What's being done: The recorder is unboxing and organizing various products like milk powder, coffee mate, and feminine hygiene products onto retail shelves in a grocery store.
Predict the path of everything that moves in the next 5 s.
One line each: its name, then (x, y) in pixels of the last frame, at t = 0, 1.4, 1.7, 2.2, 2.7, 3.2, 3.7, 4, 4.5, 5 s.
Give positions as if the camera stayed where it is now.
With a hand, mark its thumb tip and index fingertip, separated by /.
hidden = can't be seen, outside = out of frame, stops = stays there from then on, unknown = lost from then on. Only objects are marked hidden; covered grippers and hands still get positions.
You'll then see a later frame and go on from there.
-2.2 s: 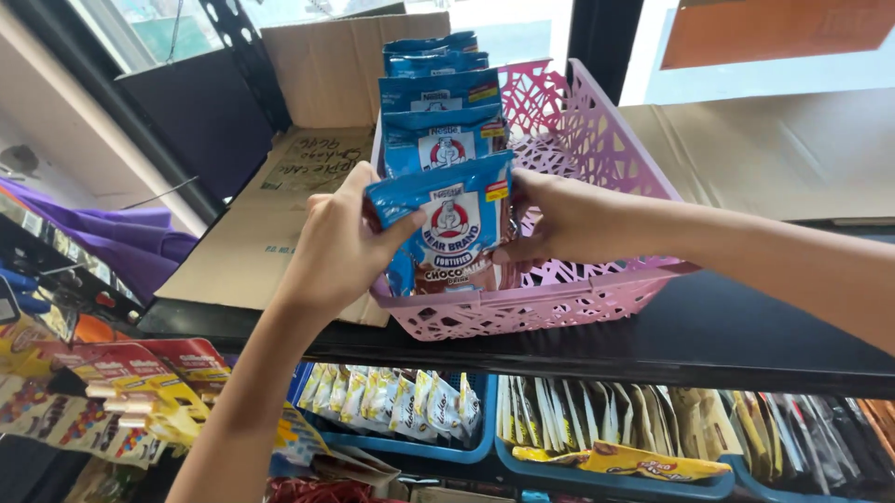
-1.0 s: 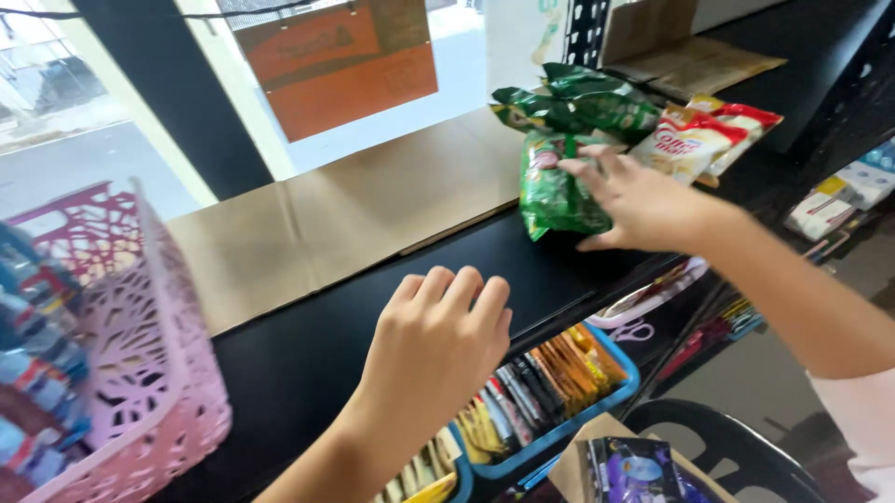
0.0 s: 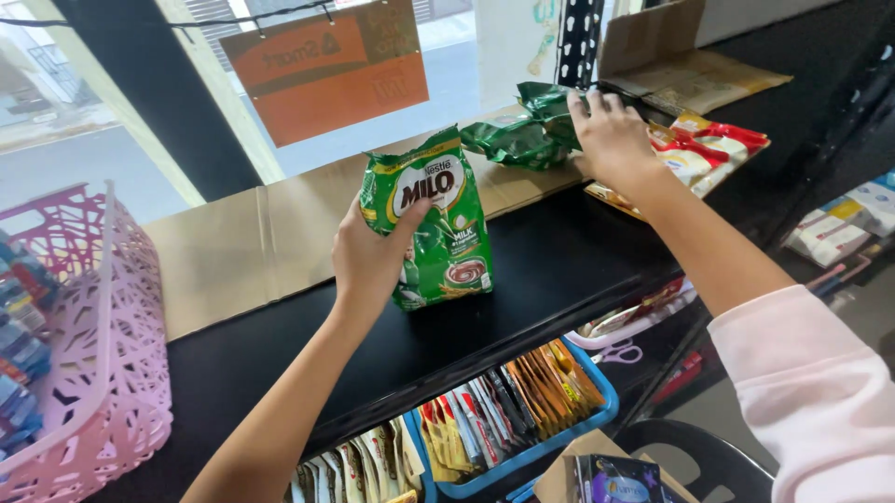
green Milo pouch: (429, 221) outside outside outside outside outside outside outside (10, 244) (18, 234)
green Milo pouch: (562, 112) hidden (66, 153) (69, 194) hidden hidden hidden hidden outside outside
left hand: (426, 203)/(406, 202) outside outside outside outside outside outside outside outside outside

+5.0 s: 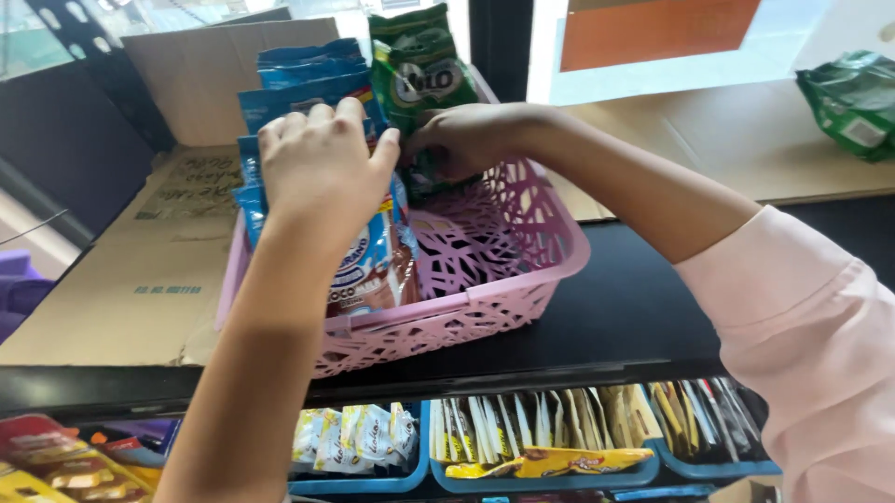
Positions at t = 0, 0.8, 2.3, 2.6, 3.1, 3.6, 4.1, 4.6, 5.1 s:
green Milo pouch: (431, 115) (416, 83) stops
green Milo pouch: (850, 103) (850, 103) (408, 96) (435, 166) (437, 147) (487, 177) stops
left hand: (392, 135)/(350, 120) (876, 252)/(859, 216) (442, 97)/(364, 27) (409, 156)/(375, 104) (428, 157)/(416, 93) (530, 153)/(511, 108) outside outside outside
right hand: (447, 173)/(402, 151) (863, 144)/outside (479, 143)/(494, 89) (483, 186)/(496, 152) (467, 129)/(478, 98) (551, 143)/(539, 123) outside outside outside

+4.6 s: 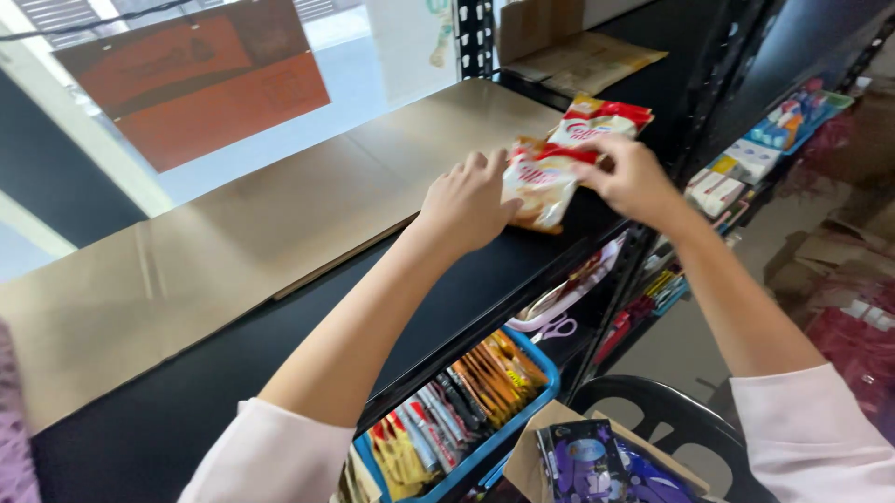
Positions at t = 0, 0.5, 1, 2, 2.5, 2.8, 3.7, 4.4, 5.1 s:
Coffee-mate creamer pouch: (543, 184) (515, 221) (368, 177) outside outside outside outside stops
Coffee-mate creamer pouch: (598, 126) (584, 141) (492, 140) outside outside outside outside stops
Coffee-mate creamer pouch: hidden hidden (616, 126) hidden hidden hidden hidden (586, 131) (532, 128)
left hand: (517, 208)/(497, 164) (510, 186)/(496, 184) (324, 134)/(313, 130) outside outside outside outside (418, 300)/(407, 279) (535, 178)/(492, 161)
right hand: (575, 167)/(584, 146) (595, 142)/(628, 99) (504, 106)/(506, 93) outside outside outside outside (533, 157)/(540, 123) (566, 174)/(562, 139)

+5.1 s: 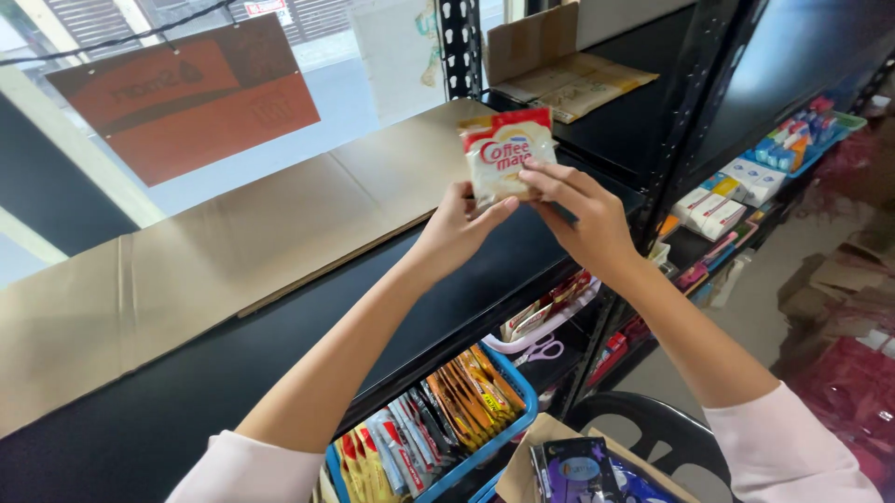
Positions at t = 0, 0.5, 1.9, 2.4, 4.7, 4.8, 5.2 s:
pink plastic basket: outside outside outside outside hidden hidden (153, 371)
Coffee-mate creamer pouch: (509, 156) (267, 201) (207, 399) stops
left hand: (508, 206)/(470, 188) (208, 303)/(162, 279) outside outside outside outside outside
right hand: (536, 203)/(530, 171) (291, 293)/(268, 233) outside outside/(9, 312) unknown

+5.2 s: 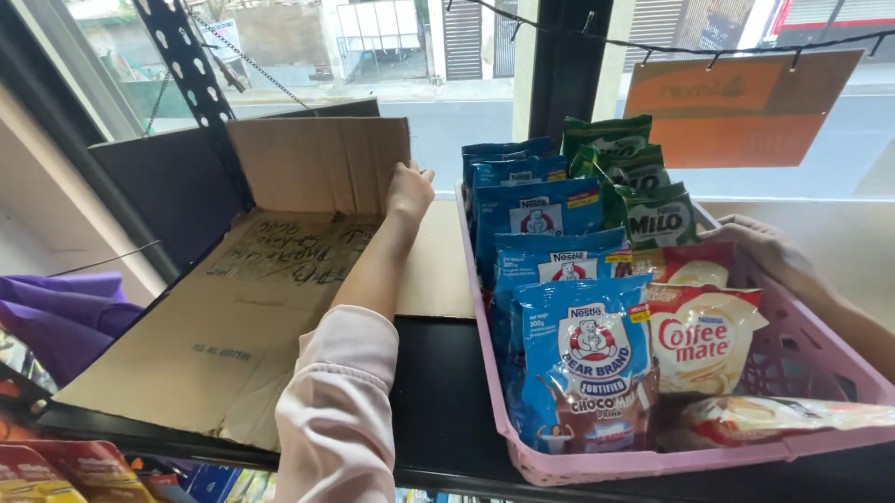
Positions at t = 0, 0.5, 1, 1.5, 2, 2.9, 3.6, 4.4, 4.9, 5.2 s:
pink plastic basket: (671, 356) (680, 363) (685, 370) (668, 371) (656, 364) (671, 405) (390, 364) (153, 323) (156, 316) (141, 321)
blue Bear Brand choco milk pouch: (590, 361) (590, 361) (590, 361) (590, 361) (590, 361) (590, 361) (267, 336) (45, 305) (40, 299) (27, 301)
green Milo pouch: (626, 173) (626, 173) (626, 173) (626, 173) (626, 173) (626, 173) (438, 118) (223, 167) stops
green Milo pouch: (608, 138) (608, 138) (608, 138) (608, 138) (608, 138) (608, 138) (425, 72) (223, 129) (231, 126) (223, 128)
green Milo pouch: (654, 221) (654, 221) (654, 221) (654, 221) (654, 221) (654, 221) (464, 175) (226, 209) (233, 201) (224, 202)
Coffee-mate creamer pouch: (699, 340) (699, 340) (699, 340) (699, 340) (699, 340) (699, 340) (469, 321) (206, 308) (210, 291) (199, 295)
Coffee-mate creamer pouch: (685, 268) (685, 268) (685, 268) (685, 268) (685, 268) (685, 268) (475, 229) (216, 250) (216, 239) (208, 240)
Coffee-mate creamer pouch: (776, 419) (776, 419) (776, 419) (776, 419) (776, 419) (776, 419) (489, 387) (158, 359) (156, 338) (147, 342)
folded cardboard sheet with handwriting: (273, 272) (270, 271) (275, 267) (277, 286) (267, 282) (277, 342) stops
left hand: (406, 206)/(411, 192) (400, 186)/(399, 184) (386, 191)/(418, 166) (380, 292)/(334, 262) (379, 282)/(350, 264) (476, 436)/(484, 426) (105, 365)/(96, 381) outside outside outside
right hand: (712, 233)/(704, 236) (718, 238)/(712, 240) (726, 242)/(720, 243) (721, 250)/(711, 246) (719, 257)/(703, 249) (671, 208)/(652, 219) (524, 138)/(524, 151) (294, 172)/(299, 185) (310, 180)/(307, 189) (303, 182)/(304, 190)

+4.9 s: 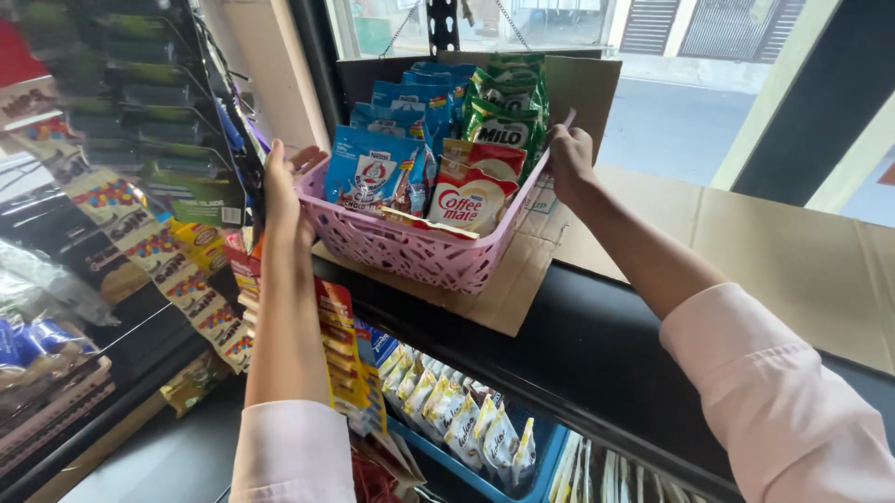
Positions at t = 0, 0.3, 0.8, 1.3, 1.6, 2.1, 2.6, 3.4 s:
pink plastic basket: (427, 210) (421, 210) (421, 204) (413, 207) (414, 209) (460, 207) hidden hidden
blue Bear Brand choco milk pouch: (375, 175) (372, 174) (371, 166) (363, 169) (362, 176) (414, 168) hidden hidden
green Milo pouch: (506, 98) (505, 98) (506, 92) (502, 99) (503, 103) (554, 107) hidden hidden
green Milo pouch: (515, 70) (512, 71) (515, 64) (515, 73) (516, 77) (569, 77) hidden hidden
green Milo pouch: (501, 134) (499, 133) (498, 127) (492, 135) (493, 140) (550, 136) hidden hidden
Coffee-mate creamer pouch: (470, 201) (466, 201) (465, 196) (454, 201) (449, 206) (499, 203) hidden hidden
Coffee-mate creamer pouch: (482, 162) (481, 161) (481, 155) (473, 162) (471, 169) (522, 166) hidden hidden
Coffee-mate creamer pouch: (431, 225) (428, 225) (424, 218) (410, 221) (403, 226) (441, 218) hidden hidden
left hand: (271, 145)/(315, 152) (286, 170)/(330, 164) (341, 179)/(290, 205) (352, 197)/(304, 213) (352, 222)/(325, 240) (461, 264)/(413, 234) outside outside
right hand: (556, 130)/(550, 137) (551, 130)/(548, 137) (548, 123)/(534, 135) (539, 129)/(526, 148) (567, 109)/(546, 141) (744, 144)/(711, 162) outside unknown

